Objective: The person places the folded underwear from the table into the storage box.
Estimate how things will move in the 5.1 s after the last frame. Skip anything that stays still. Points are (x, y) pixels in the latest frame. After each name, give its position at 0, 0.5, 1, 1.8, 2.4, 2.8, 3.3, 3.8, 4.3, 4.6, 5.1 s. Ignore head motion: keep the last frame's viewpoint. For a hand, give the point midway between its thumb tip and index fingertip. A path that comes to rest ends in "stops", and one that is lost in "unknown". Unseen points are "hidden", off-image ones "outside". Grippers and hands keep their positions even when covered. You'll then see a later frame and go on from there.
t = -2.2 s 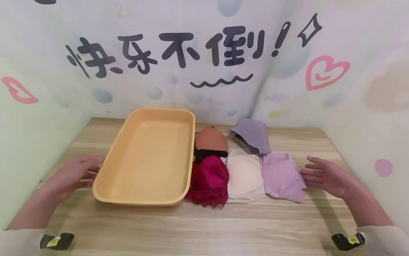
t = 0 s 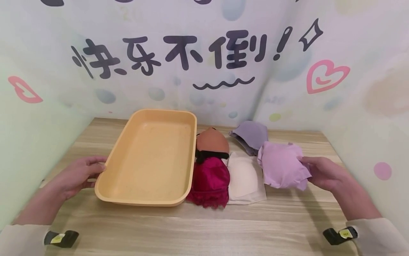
folded lilac-pink bra: (283, 166) (264, 163) (250, 161) (225, 163) (210, 166) (202, 168) (192, 169) (181, 173) (171, 173) (164, 173) (154, 173)
right hand: (296, 159) (277, 156) (262, 153) (236, 152) (220, 154) (213, 155) (203, 155) (192, 159) (184, 160) (177, 159) (167, 159)

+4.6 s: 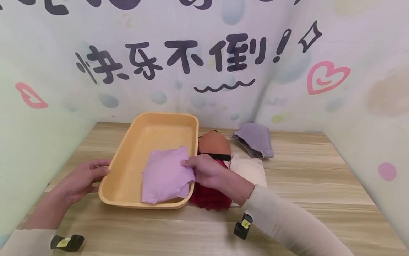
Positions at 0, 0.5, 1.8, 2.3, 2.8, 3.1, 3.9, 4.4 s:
folded lilac-pink bra: (166, 176) (157, 175) (143, 181) (140, 181) (137, 182) (135, 182) (138, 182) (141, 182)
right hand: (179, 161) (169, 161) (154, 171) (150, 172) (147, 174) (146, 175) (151, 168) (161, 164)

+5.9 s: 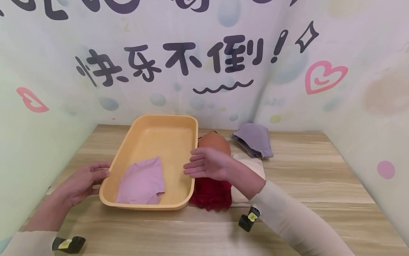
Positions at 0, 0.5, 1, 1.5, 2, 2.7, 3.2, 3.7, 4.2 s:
right hand: (190, 156) (197, 157) (210, 155) (230, 151) (246, 151) (263, 156) (275, 161) (273, 164) (269, 165)

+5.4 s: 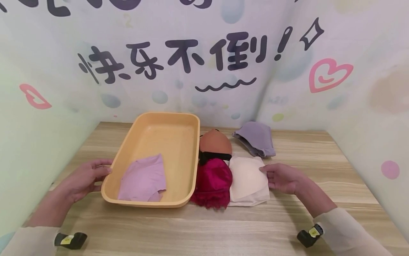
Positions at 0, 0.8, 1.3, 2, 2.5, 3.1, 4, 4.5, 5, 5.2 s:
folded cream bra: (248, 181) (257, 172) (249, 166) (226, 163) (211, 161) (192, 162) (174, 162) (164, 166) (153, 167) (150, 168)
right hand: (258, 169) (267, 161) (261, 153) (238, 149) (224, 147) (206, 148) (190, 150) (179, 154) (168, 156) (165, 156)

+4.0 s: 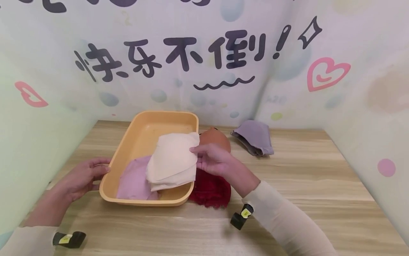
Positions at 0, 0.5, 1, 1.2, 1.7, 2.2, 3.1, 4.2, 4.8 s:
folded cream bra: (173, 161) (162, 165) (152, 166) (149, 167) (143, 169) (138, 172) (135, 175) stops
right hand: (188, 148) (177, 152) (167, 155) (164, 155) (158, 157) (153, 163) (150, 166) (168, 157) (179, 154)

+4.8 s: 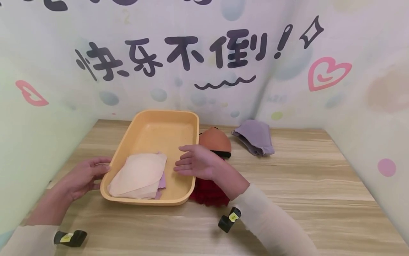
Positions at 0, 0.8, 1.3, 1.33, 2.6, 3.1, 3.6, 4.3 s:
folded dark red lace bra: (208, 193) (208, 193) (208, 193) (208, 193) (208, 193) (208, 193) (208, 193) (213, 178)
right hand: (180, 153) (191, 152) (208, 150) (209, 150) (240, 156) (235, 161) (229, 164) (221, 167)

